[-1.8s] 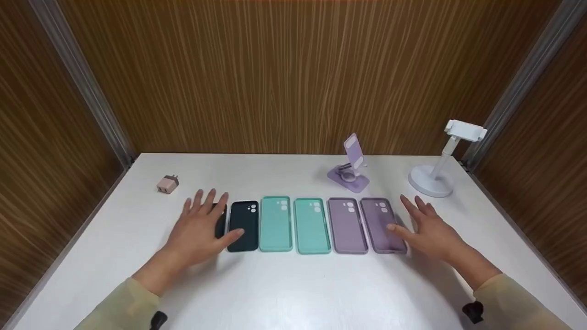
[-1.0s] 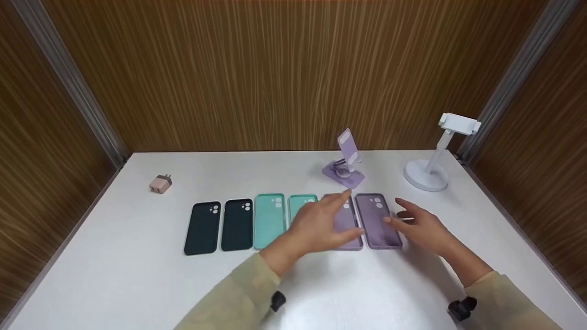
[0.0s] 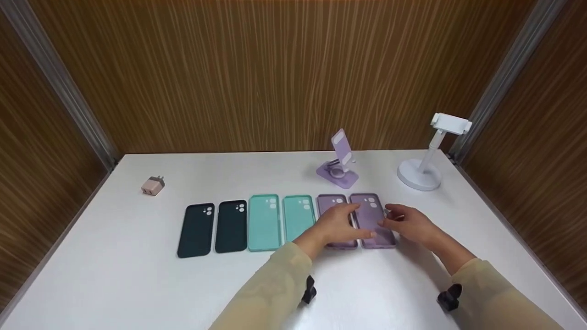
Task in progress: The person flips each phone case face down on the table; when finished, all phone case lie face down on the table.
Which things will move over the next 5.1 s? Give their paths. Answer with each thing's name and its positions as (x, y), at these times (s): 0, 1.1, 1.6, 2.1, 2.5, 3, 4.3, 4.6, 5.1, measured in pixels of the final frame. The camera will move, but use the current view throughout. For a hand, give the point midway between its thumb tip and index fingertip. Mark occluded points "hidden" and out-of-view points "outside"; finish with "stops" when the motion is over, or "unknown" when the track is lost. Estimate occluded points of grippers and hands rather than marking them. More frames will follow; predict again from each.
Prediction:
left hand: (371, 215) (369, 223) (368, 223) (368, 224) (371, 218) (379, 211) (375, 203) (375, 203) (369, 206)

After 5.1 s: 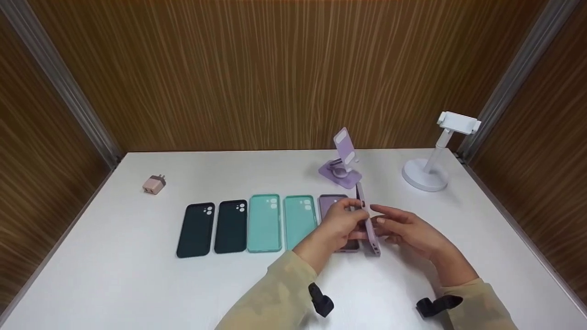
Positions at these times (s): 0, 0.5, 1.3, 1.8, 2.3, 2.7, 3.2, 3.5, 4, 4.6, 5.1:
left hand: (371, 208) (368, 207) (366, 216) (367, 219) (368, 225) (369, 225) (368, 223) (354, 219) (334, 223) (337, 232) (337, 234)
right hand: (380, 212) (387, 211) (390, 213) (391, 214) (392, 216) (393, 217) (395, 216) (393, 210) (365, 216) (360, 221) (359, 222)

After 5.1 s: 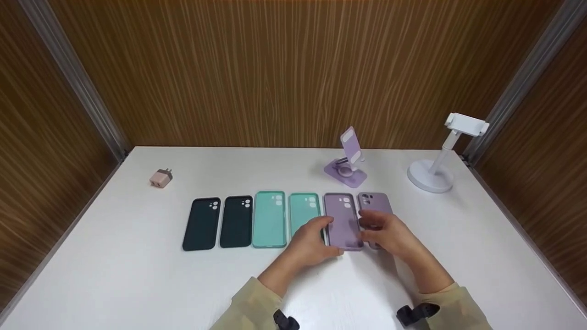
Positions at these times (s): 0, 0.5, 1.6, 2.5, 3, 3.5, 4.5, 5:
left hand: (342, 232) (342, 233) (342, 231) (351, 226) (351, 223) (347, 215) (340, 210) (338, 211)
right hand: (363, 221) (363, 220) (365, 211) (365, 211) (361, 210) (354, 214) (347, 220) (349, 221)

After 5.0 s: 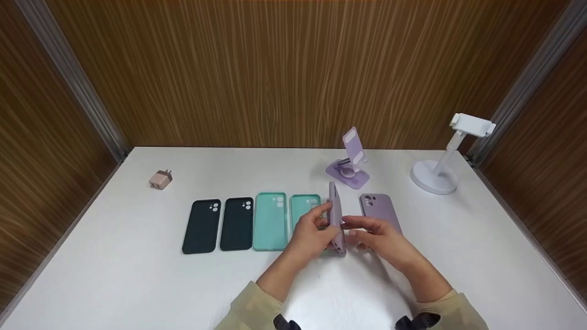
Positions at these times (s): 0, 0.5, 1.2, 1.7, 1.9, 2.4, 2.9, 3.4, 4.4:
purple phone case: (337, 218) (340, 213) (344, 211) (347, 213) (347, 215) (347, 219) stops
left hand: (340, 213) (336, 209) (337, 212) (338, 219) (339, 222) (340, 226) (340, 228) (339, 227) (306, 221)
right hand: (351, 223) (356, 219) (362, 215) (366, 217) (366, 218) (367, 223) (368, 224) (367, 225) (342, 221)

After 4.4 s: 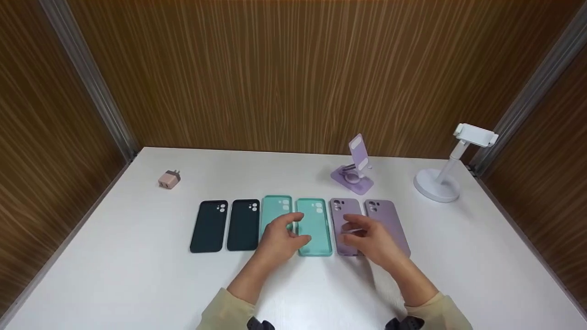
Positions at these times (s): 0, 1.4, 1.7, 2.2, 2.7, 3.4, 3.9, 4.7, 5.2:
left hand: (312, 224) (314, 235) (315, 236) (315, 235) (316, 234) (316, 229) (324, 227) (322, 224) (323, 219)
right hand: (347, 225) (333, 228) (332, 227) (333, 224) (335, 220) (335, 218) (335, 216) (328, 215) (325, 217)

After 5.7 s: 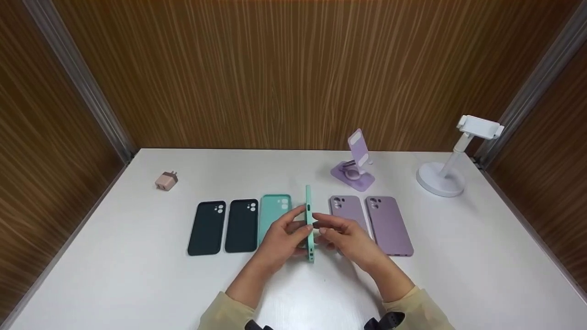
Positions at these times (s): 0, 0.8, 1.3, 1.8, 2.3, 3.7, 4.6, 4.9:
left hand: (315, 213) (306, 214) (304, 211) (303, 212) (304, 215) (304, 220) (303, 218) (292, 208)
right hand: (321, 220) (322, 223) (326, 219) (332, 215) stops

